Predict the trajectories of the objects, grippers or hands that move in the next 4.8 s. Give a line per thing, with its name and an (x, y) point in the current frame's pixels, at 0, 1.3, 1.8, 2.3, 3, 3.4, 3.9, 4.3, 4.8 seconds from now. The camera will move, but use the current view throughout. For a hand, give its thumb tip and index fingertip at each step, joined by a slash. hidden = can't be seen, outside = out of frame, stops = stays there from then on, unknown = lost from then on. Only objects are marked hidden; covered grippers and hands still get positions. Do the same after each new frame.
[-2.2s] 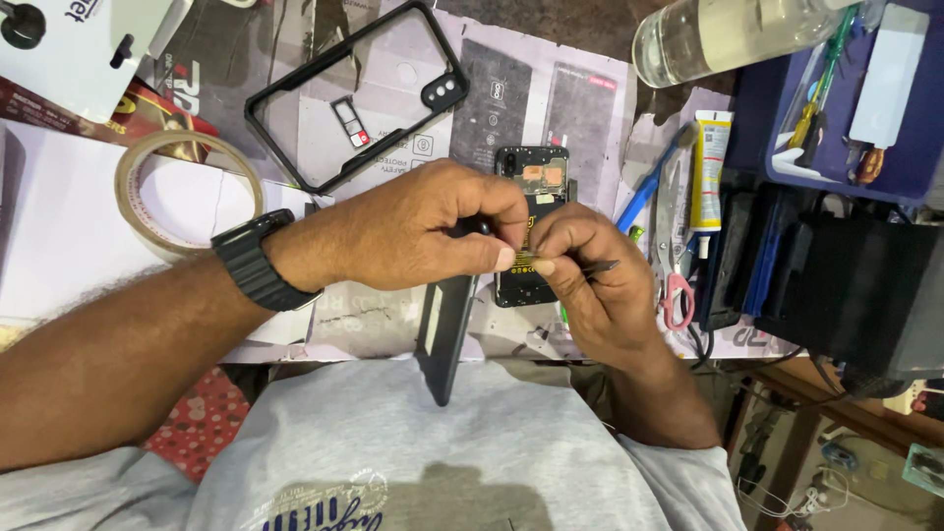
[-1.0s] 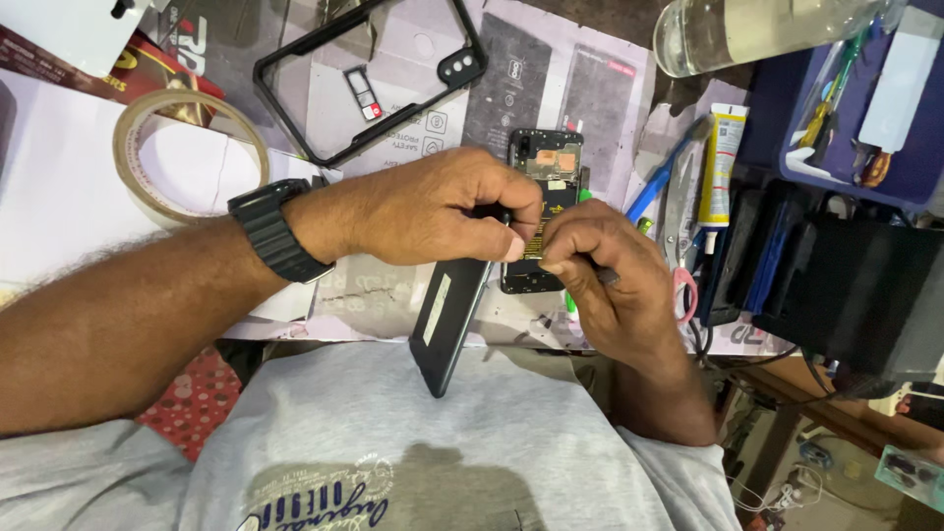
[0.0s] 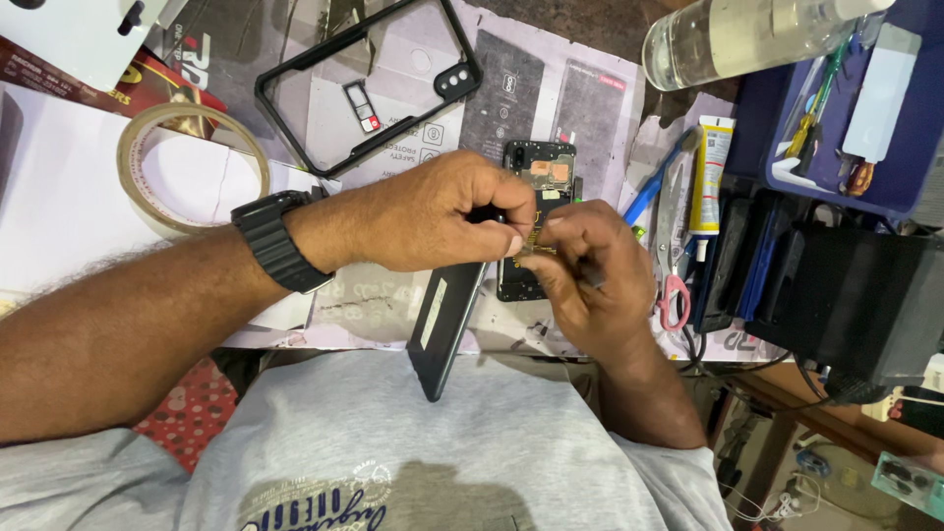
black phone back cover: (448, 310) (498, 266) (493, 268) (491, 276) (475, 274) (468, 286) (455, 302) (449, 306) (449, 294)
black tweezers: (587, 271) (648, 148) stops
small piece of clear tape: (531, 245) (550, 186) (549, 180) (552, 183) (541, 191) (546, 188) (544, 192) (545, 192) (555, 185)
left hand: (511, 247)/(499, 254) (537, 182)/(528, 181) (535, 185)/(537, 185) (542, 196)/(533, 194) (533, 189)/(527, 195) (531, 187)/(521, 192) (537, 194)/(536, 207) (533, 187)/(531, 205) (530, 176)/(533, 191)
right hand: (527, 252)/(557, 228) (561, 204)/(555, 178) (558, 192)/(553, 176) (557, 189)/(555, 191) (545, 204)/(547, 207) (538, 213)/(567, 189) (541, 206)/(553, 191) (546, 202)/(559, 199) (584, 225)/(600, 217)

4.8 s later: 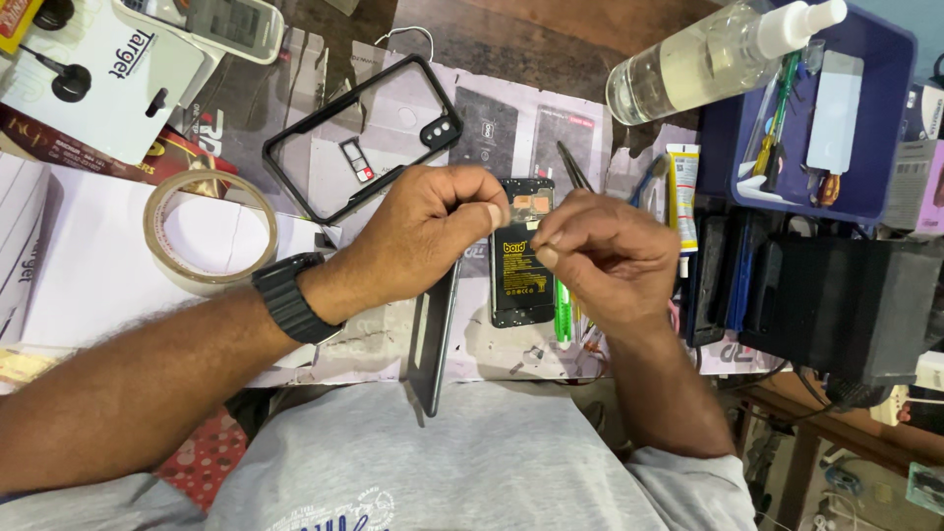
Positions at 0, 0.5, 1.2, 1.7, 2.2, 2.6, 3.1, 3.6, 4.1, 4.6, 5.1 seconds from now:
black phone back cover: (432, 324) (430, 315) (485, 325) (545, 274) (509, 239) (507, 246) (512, 261) (506, 261) stops
left hand: (494, 214)/(500, 226) (485, 198)/(499, 205) (488, 202)/(474, 197) (485, 176)/(483, 140) (513, 206)/(503, 140) (487, 247)/(520, 138) (478, 261)/(535, 154) (483, 252)/(521, 152) (492, 233)/(510, 152) (494, 211)/(499, 162) (487, 236)/(509, 151)
right hand: (548, 252)/(560, 244) (520, 295)/(510, 281) (523, 370)/(551, 365) (577, 332)/(595, 331) (521, 300)/(538, 293) (538, 308)/(534, 289) (538, 291)/(538, 272) (536, 281)/(539, 265) (525, 264)/(527, 243) stops

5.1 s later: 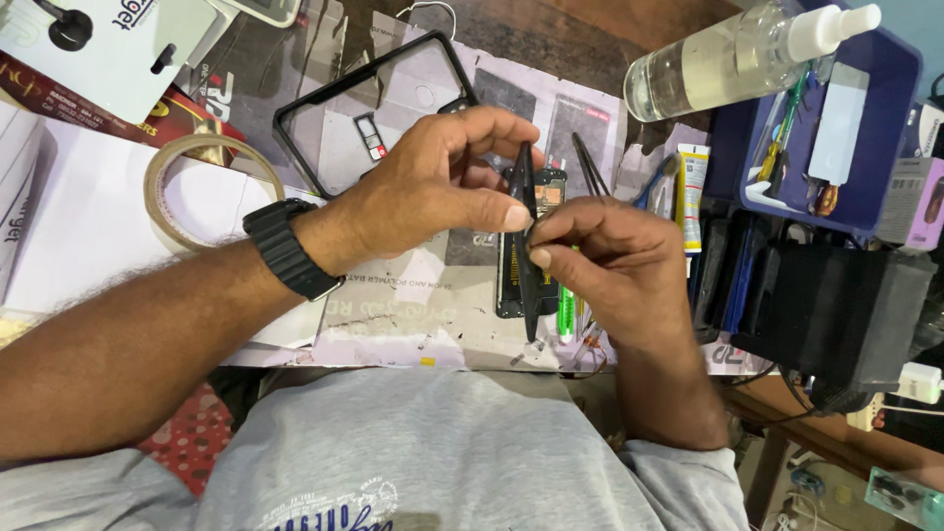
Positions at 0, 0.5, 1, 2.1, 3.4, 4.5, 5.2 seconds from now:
black phone back cover: (525, 243) (545, 220) (580, 210) (614, 211) (598, 196) (548, 153) (558, 174)
left hand: (517, 219)/(537, 136) (500, 251)/(565, 145) (504, 260)/(597, 148) (516, 262)/(597, 179) (523, 262)/(575, 147) (521, 172)/(532, 88) (522, 168)/(517, 172)
right hand: (543, 254)/(544, 233) (551, 253)/(556, 227) (563, 265)/(566, 254) (570, 266)/(610, 282) (563, 255)/(595, 264) (536, 212)/(566, 171) (563, 195)/(563, 192)

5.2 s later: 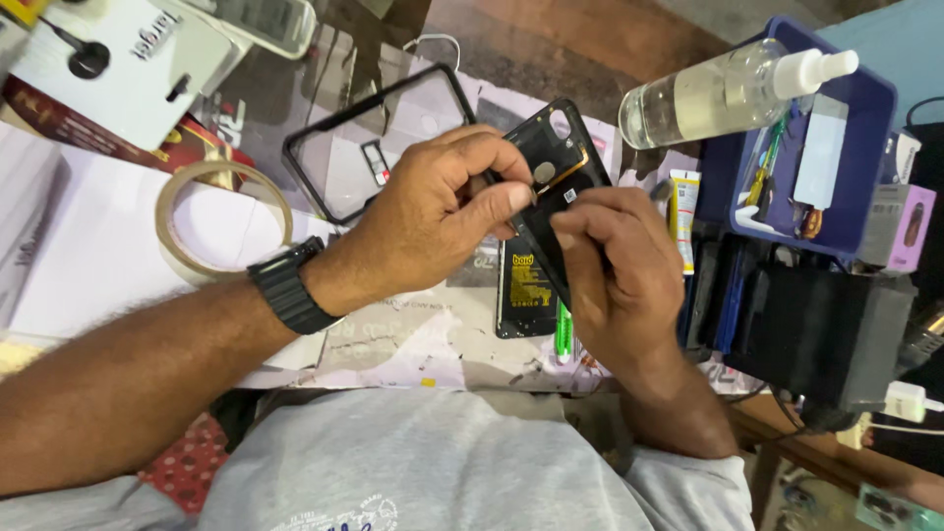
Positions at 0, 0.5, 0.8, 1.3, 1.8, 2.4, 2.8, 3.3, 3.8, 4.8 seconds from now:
black phone back cover: (561, 199) (587, 198) (600, 192) (591, 172) (572, 151) (570, 132) (574, 135) (579, 137) (589, 163) (575, 177)
left hand: (525, 193)/(519, 196) (534, 206)/(520, 209) (552, 222)/(530, 204) (526, 177)/(519, 178) (503, 177)/(508, 157) (500, 167)/(516, 144) (517, 177)/(522, 145) (520, 178)/(524, 142) (550, 213)/(542, 170) (527, 185)/(525, 175)
right hand: (565, 219)/(566, 217) (604, 235)/(601, 227) (566, 239)/(586, 228) (738, 43)/(755, 19) (694, 89)/(699, 61) (598, 215)/(606, 199) (592, 226)/(599, 210) (708, 343)/(717, 331) (582, 199)/(597, 193) (586, 229)/(602, 217)

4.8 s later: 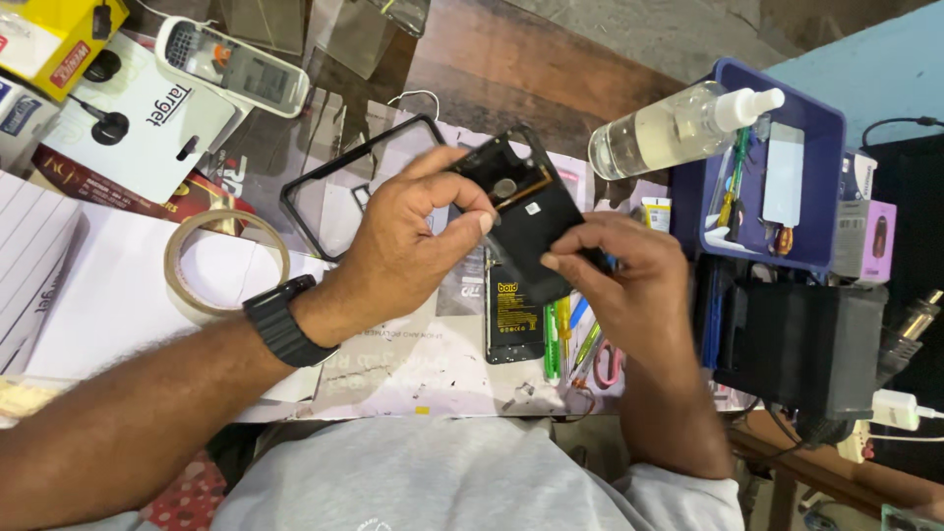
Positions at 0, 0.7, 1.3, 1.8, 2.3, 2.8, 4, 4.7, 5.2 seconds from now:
black phone back cover: (531, 214) (587, 191) (623, 152) (644, 155) (570, 207) (514, 174) (493, 216) (498, 216) (511, 218)
left hand: (487, 223)/(484, 215) (452, 193)/(465, 177) (516, 160)/(538, 143) (549, 98)/outside (523, 223)/(540, 130) (466, 207)/(475, 178) (474, 265)/(471, 245) (466, 253)/(470, 236) (473, 262)/(479, 235)
right hand: (550, 260)/(561, 247) (601, 234)/(618, 222) (628, 198)/(638, 189) (646, 202)/(658, 193) (573, 247)/(586, 244) (561, 265)/(584, 262) (496, 259)/(523, 230) (493, 268)/(508, 241) (487, 268)/(498, 252)

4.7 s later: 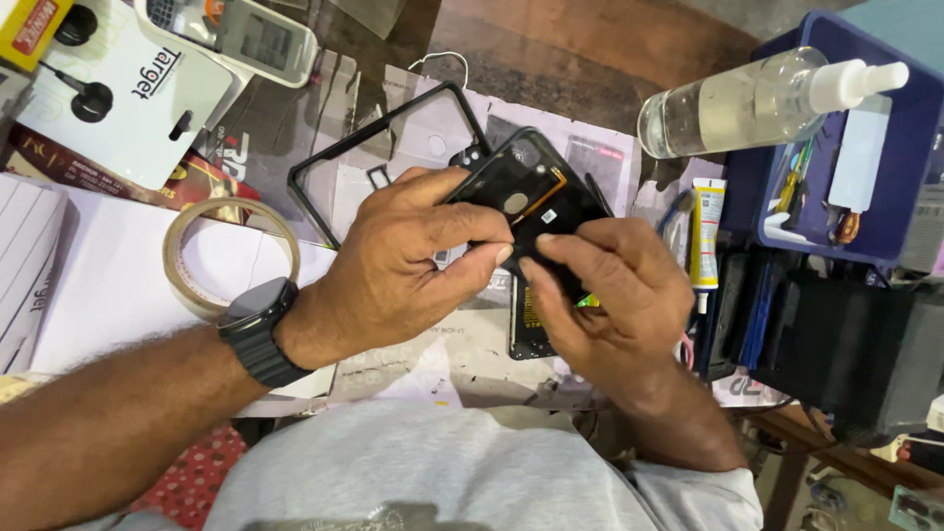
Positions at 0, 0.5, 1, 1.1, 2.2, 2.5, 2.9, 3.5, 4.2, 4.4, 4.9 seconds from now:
black phone back cover: (538, 211) (552, 212) (549, 212) (549, 212) (548, 207) (549, 219) (556, 227) (574, 229) (571, 232) (566, 239) (560, 236)
left hand: (498, 254)/(505, 235) (506, 262)/(516, 235) (504, 263)/(516, 236) (505, 263)/(517, 237) (481, 257)/(510, 233) (477, 254)/(509, 227) (477, 252)/(500, 240) (465, 252)/(506, 242) (465, 261)/(513, 246) (465, 263)/(513, 249) (466, 270)/(503, 256)
right hand: (525, 266)/(548, 241) (518, 263)/(533, 249) (521, 263)/(535, 250) (520, 264)/(534, 251) (530, 269)/(543, 258) (534, 270)/(546, 267) (558, 269)/(572, 267) (608, 267)/(627, 261) (536, 273)/(541, 270) (520, 266)/(530, 267) (516, 272)/(515, 264)

